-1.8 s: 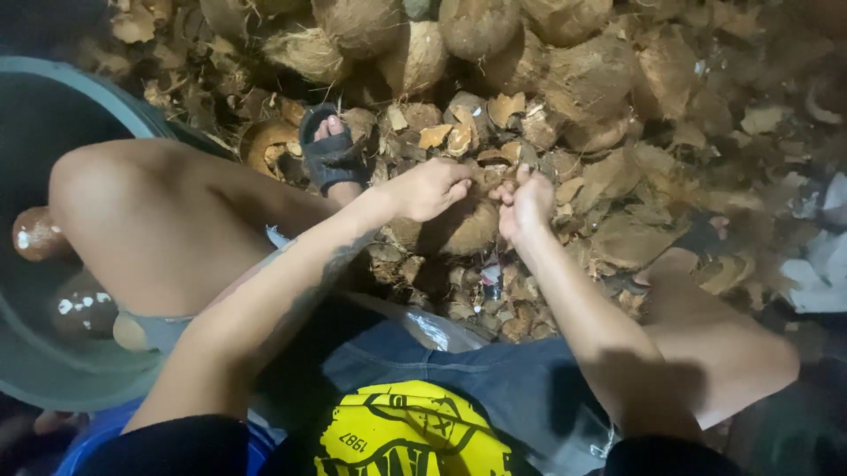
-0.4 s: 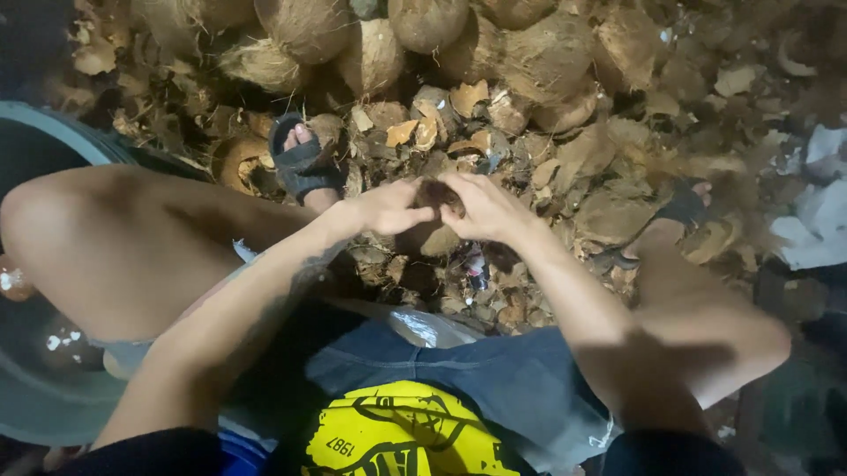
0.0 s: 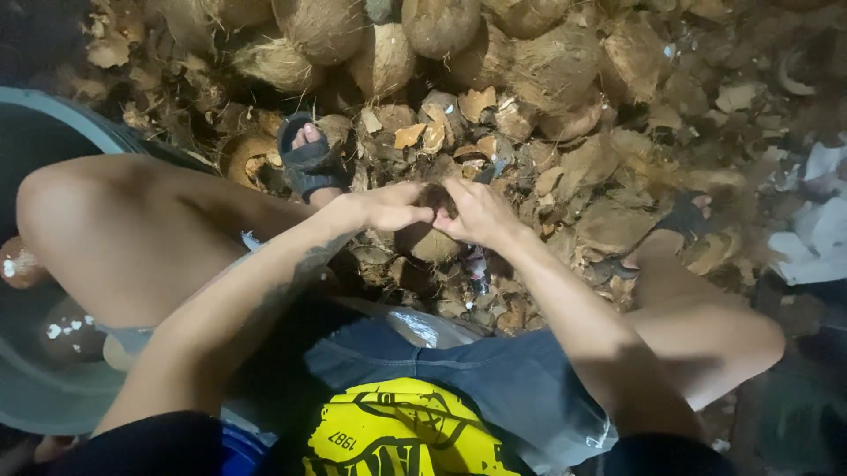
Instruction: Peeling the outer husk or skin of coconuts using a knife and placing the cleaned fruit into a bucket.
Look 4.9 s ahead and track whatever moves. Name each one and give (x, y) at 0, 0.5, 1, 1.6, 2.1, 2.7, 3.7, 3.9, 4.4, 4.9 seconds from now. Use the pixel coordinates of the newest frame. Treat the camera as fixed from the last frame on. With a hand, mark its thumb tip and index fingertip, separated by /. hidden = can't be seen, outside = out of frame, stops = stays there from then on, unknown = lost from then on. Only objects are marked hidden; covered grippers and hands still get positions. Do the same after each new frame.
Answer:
brown fibrous coconut: (431, 223) (433, 227) (435, 228) (433, 224) (459, 198) (468, 197) (442, 229) (458, 233) (451, 198) (453, 226)
left hand: (449, 224)/(435, 203) (441, 228)/(436, 209) (445, 242)/(436, 219) (456, 220)/(431, 189) (462, 216)/(477, 171) (462, 217)/(482, 151) (433, 237)/(463, 182) (449, 222)/(461, 191) (451, 156)/(443, 141) (454, 259)/(465, 188)
right hand: (443, 215)/(448, 199) (445, 214)/(443, 198) (444, 202)/(452, 197) (442, 200)/(443, 193) (538, 120)/(518, 133) (504, 138)/(489, 145) (589, 171)/(588, 174) (535, 213)/(545, 213) (491, 168)/(476, 171) (455, 202)/(463, 179)

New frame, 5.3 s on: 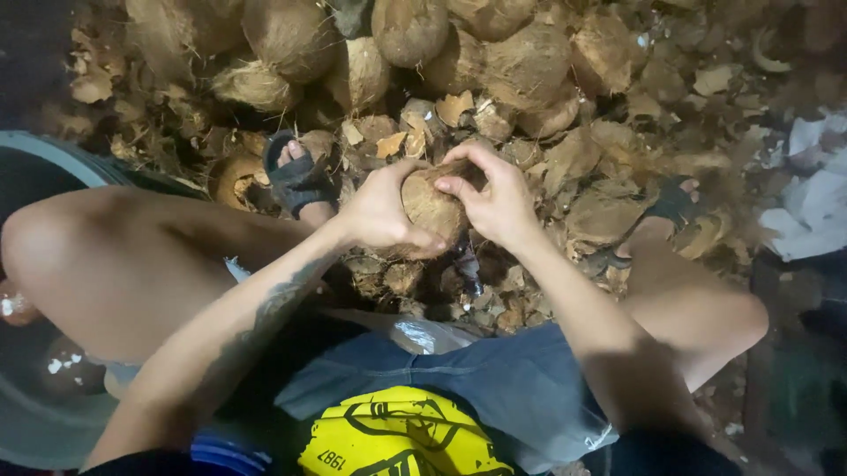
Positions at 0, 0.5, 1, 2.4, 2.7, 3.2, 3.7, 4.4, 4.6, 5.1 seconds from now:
brown fibrous coconut: (430, 206) (419, 207) (428, 198) (423, 219) (414, 238) (419, 232) (407, 216) (415, 215) (421, 206) (414, 182)
left hand: (446, 246)/(437, 171) (443, 241)/(427, 172) (445, 231)/(431, 163) (439, 263)/(442, 194) (405, 275)/(452, 204) (411, 277)/(453, 192) (410, 258)/(438, 178) (415, 251)/(438, 175) (424, 252)/(438, 160) (420, 232)/(413, 136)
right hand: (437, 182)/(444, 162) (435, 173)/(441, 161) (452, 188)/(467, 165) (441, 196)/(445, 186) (430, 208)/(447, 208) (439, 171)/(464, 208) (433, 206)/(432, 175) (445, 162)/(445, 169) (473, 127)/(463, 137) (510, 180)/(521, 180)

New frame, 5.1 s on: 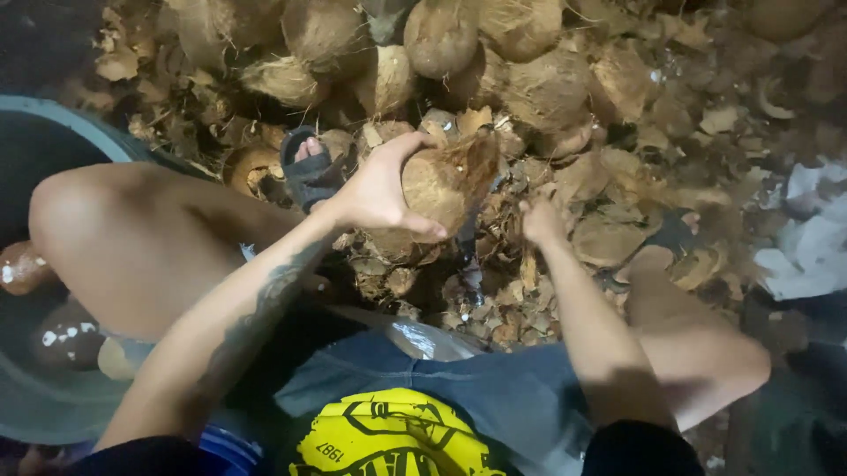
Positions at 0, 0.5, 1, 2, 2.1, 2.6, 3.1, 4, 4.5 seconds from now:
brown fibrous coconut: (437, 189) (443, 198) (460, 192) (473, 219) (470, 222) (444, 192) (451, 198) (460, 198) (440, 196)
left hand: (439, 237)/(440, 145) (456, 241)/(452, 153) (473, 237)/(464, 148) (460, 260)/(485, 179) (459, 256)/(488, 177) (416, 227)/(453, 139) (449, 240)/(466, 137) (458, 249)/(472, 156) (442, 243)/(449, 145)
right hand: (520, 198)/(530, 199) (473, 159)/(480, 142) (502, 129)/(497, 135) (597, 130)/(587, 132) (603, 130)/(593, 132) (539, 216)/(558, 207) (473, 193)/(472, 156) (509, 156)/(510, 165) (538, 206)/(534, 200)

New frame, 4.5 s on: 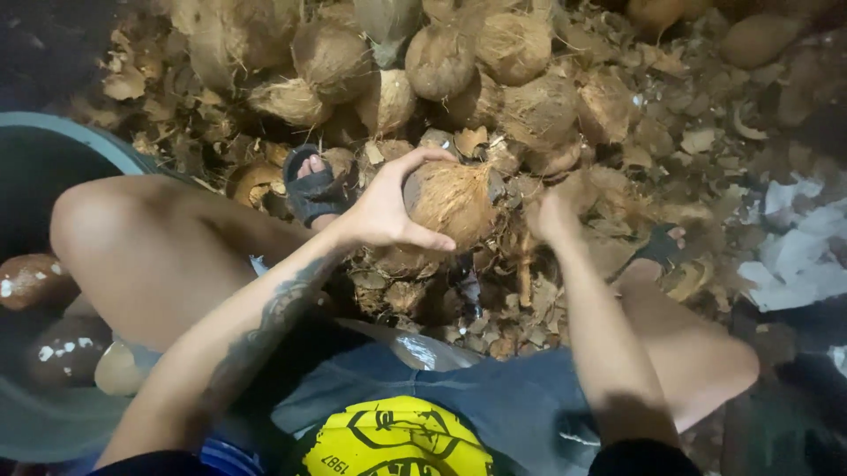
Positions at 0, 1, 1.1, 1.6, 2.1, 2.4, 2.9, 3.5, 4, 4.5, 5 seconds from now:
brown fibrous coconut: (449, 204) (448, 214) (451, 199) (430, 172) (411, 159) (435, 158) (440, 188) (427, 184) (433, 223) (427, 238) (412, 238)
curved dark-bladed knife: (464, 263) (464, 263) (464, 263) (464, 263) (464, 263) (464, 263) (464, 263) (464, 263) (464, 263) (464, 263) (480, 255)
left hand: (451, 248)/(457, 157) (452, 236)/(450, 174) (459, 221)/(448, 163) (455, 180)/(413, 141) (406, 133)/(383, 146) (415, 129)/(419, 116) (454, 164)/(441, 141) (415, 145)/(427, 151) (436, 188)/(439, 196) (429, 196)/(408, 206) (417, 206)/(402, 206)
right hand: (536, 218)/(532, 213) (506, 200)/(515, 193) (516, 209)/(511, 196) (463, 172)/(457, 153) (454, 184)/(463, 171) (483, 161)/(491, 164) (472, 181)/(477, 174) (540, 218)/(538, 211) (442, 255)/(460, 202) (423, 260)/(436, 208) (459, 287)/(479, 266)

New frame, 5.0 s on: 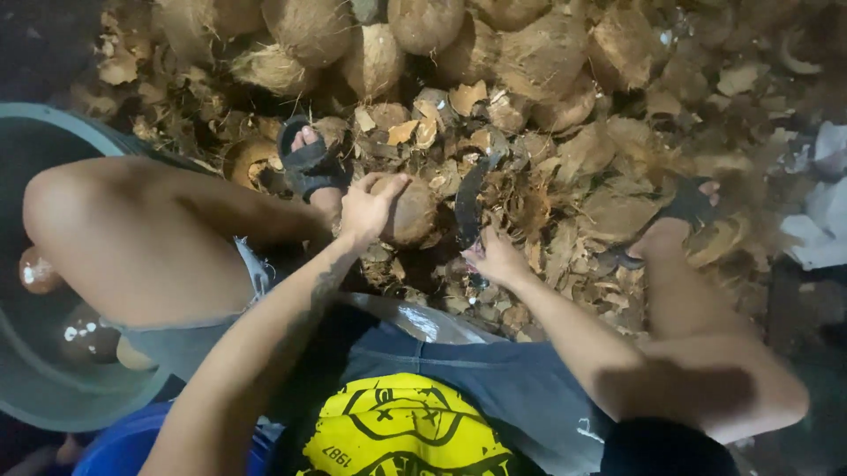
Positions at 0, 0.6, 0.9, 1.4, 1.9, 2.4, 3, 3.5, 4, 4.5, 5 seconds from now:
brown fibrous coconut: (404, 210) (393, 201) (401, 201) (399, 206) (398, 202) (397, 205) (374, 219) (389, 199) stops
curved dark-bladed knife: (468, 225) (490, 222) (470, 225) (447, 245) (436, 251) (452, 250) (460, 247) (540, 338) (547, 308) (455, 240) (436, 259)
left hand: (405, 176)/(392, 177) (388, 170)/(371, 180) (390, 166)/(376, 184) (390, 171)/(372, 189) (384, 170)/(367, 184) (385, 170)/(369, 184) (378, 188)/(366, 190) (383, 166)/(367, 181) (385, 165)/(373, 178) stops
right hand: (458, 258)/(479, 235) (473, 252)/(476, 252) (459, 274)/(460, 274) (458, 290)/(457, 288) (444, 297)/(449, 295) (448, 298)/(449, 305) (460, 292)/(459, 291) (450, 322)/(454, 307) (437, 301)/(438, 295) (446, 298)/(449, 301) (436, 301)/(439, 306)

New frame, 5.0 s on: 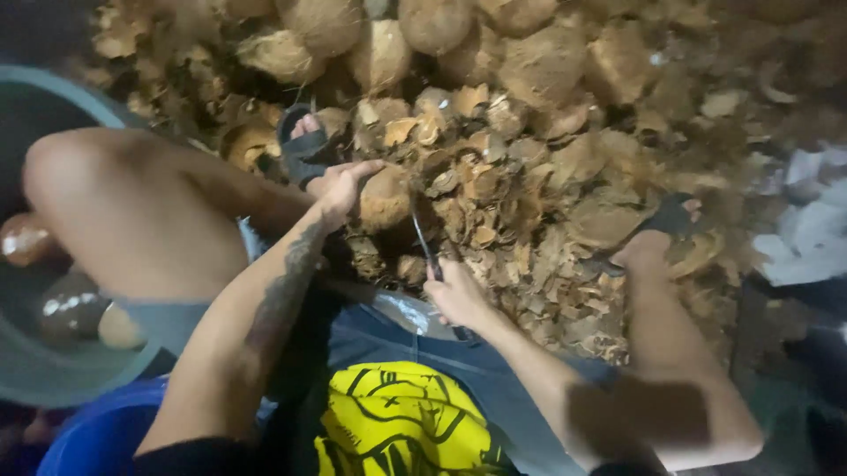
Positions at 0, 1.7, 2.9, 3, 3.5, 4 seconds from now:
curved dark-bladed knife: (427, 251) (415, 249) (429, 254) (435, 247) (578, 253) (434, 248)
left hand: (377, 164)/(366, 169) (388, 165)/(393, 168) (387, 170)/(386, 160) (390, 170)/(389, 162) (376, 164)/(381, 159) (381, 171)/(381, 168)
right hand: (424, 293)/(427, 299) (435, 294)/(438, 269) (424, 297)/(424, 291) (427, 294)/(429, 284) (452, 310)/(457, 311) (428, 282)/(432, 287)

